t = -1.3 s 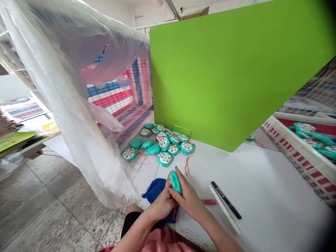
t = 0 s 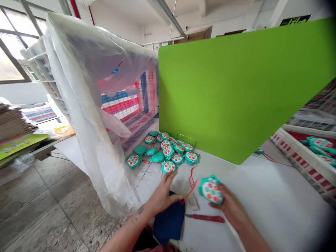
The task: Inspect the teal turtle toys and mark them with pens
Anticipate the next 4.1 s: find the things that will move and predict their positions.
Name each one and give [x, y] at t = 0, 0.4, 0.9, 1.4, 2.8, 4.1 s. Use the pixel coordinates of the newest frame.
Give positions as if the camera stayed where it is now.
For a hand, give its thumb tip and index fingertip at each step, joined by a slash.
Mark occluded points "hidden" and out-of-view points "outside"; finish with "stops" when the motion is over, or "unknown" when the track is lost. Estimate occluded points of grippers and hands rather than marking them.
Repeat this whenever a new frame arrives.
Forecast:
teal turtle toy: [133, 161] [137, 160] [163, 176] [189, 189] [173, 195] [206, 250]
white marker pen: [233, 226] [233, 226] [233, 226] [233, 226] hidden [208, 195]
left hand: [178, 195]/[174, 169] [143, 164]/[140, 156] [155, 170]/[161, 168] [187, 204]/[181, 181] [175, 194]/[164, 180] outside/[213, 251]

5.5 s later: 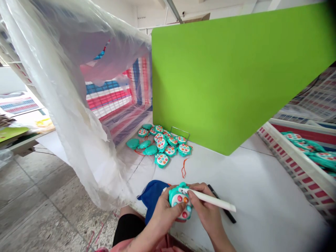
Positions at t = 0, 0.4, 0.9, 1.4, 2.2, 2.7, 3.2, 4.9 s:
teal turtle toy: [180, 202] [180, 203] [180, 202] [180, 203] [183, 201] [295, 194] hidden hidden
white marker pen: [211, 200] [211, 200] [208, 201] [210, 200] [207, 203] outside [261, 201] hidden
teal turtle toy: [144, 144] [144, 144] [144, 144] [144, 144] [144, 144] [144, 144] [144, 144] [155, 151]
left hand: [188, 201]/[182, 189] [188, 200]/[182, 189] [188, 200]/[181, 189] [187, 200]/[181, 189] [189, 199]/[180, 184] [189, 197]/[190, 192] unknown
right hand: [189, 190]/[191, 192] [189, 190]/[191, 192] [187, 192]/[189, 192] [189, 191]/[190, 190] [196, 192]/[191, 181] [321, 197]/[323, 193] [251, 190]/[245, 191] unknown

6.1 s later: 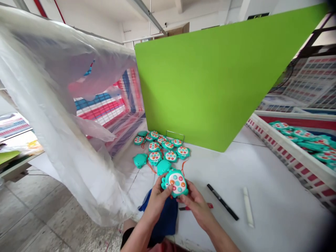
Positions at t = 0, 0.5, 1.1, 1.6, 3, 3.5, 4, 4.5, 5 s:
teal turtle toy: [175, 183] [178, 199] [178, 197] [178, 196] [177, 197] [205, 178] hidden hidden hidden
teal turtle toy: [164, 167] [164, 167] [164, 167] [164, 167] [164, 167] [164, 167] [164, 164] [162, 172] [167, 187]
left hand: [173, 185]/[170, 174] [179, 197]/[176, 179] [176, 195]/[175, 179] [184, 208]/[175, 178] [177, 192]/[172, 191] [167, 176]/[167, 171] [165, 169]/[163, 161] [157, 168]/[157, 167] [165, 178]/[165, 168]
right hand: [184, 190]/[182, 177] [180, 193]/[177, 182] [185, 189]/[180, 177] [190, 189]/[179, 179] [187, 193]/[177, 187] [213, 175]/[208, 180] [256, 164]/[249, 161] [172, 189]/[169, 180] [175, 182]/[173, 170]

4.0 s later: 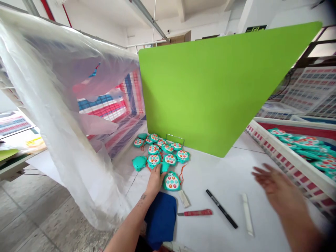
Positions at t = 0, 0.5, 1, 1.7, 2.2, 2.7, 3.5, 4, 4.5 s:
teal turtle toy: [164, 167] [161, 176] [167, 190] [173, 193] [186, 189] hidden hidden hidden hidden
teal turtle toy: [172, 182] [175, 184] [175, 184] [175, 182] [175, 182] [178, 186] [175, 191] [175, 193] [173, 193]
left hand: [165, 172]/[163, 164] [157, 172]/[157, 170] [165, 181]/[165, 171] [180, 205]/[169, 176] [170, 187]/[167, 175] [180, 196]/[177, 175] [172, 188]/[170, 176] [174, 198]/[170, 176] [173, 191]/[169, 178]
right hand: [256, 170]/[249, 167] [171, 194]/[168, 184] [174, 186]/[173, 174] [179, 187]/[176, 179] [193, 184]/[191, 178] [271, 182]/[263, 173] [184, 187]/[180, 180] [183, 188]/[180, 181] [186, 187]/[178, 181]

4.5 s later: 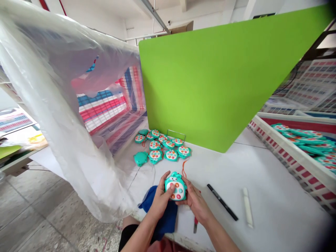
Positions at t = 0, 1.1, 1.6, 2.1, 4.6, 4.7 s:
teal turtle toy: [175, 188] [175, 187] [219, 172] hidden hidden hidden
left hand: [174, 186]/[170, 173] [173, 182]/[171, 175] [163, 171]/[160, 161] [148, 160]/[144, 155] [161, 162]/[158, 154] [159, 161]/[159, 158]
right hand: [187, 182]/[179, 175] [181, 188]/[178, 176] [216, 170]/[213, 170] unknown

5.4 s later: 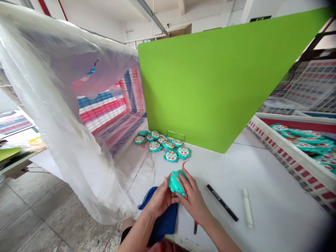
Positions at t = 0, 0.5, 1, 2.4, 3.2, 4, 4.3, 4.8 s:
teal turtle toy: [177, 183] [179, 190] [178, 190] [182, 188] [180, 204] hidden hidden hidden
left hand: [166, 177]/[176, 173] [173, 183]/[174, 174] [184, 202]/[173, 172] [180, 184]/[179, 175] [188, 226]/[172, 175] [170, 206]/[171, 198] [167, 204]/[170, 197] [162, 196]/[165, 191]
right hand: [178, 191]/[178, 173] [183, 183]/[180, 177] [188, 183]/[180, 178] [187, 182]/[183, 176] [187, 197]/[183, 184] unknown

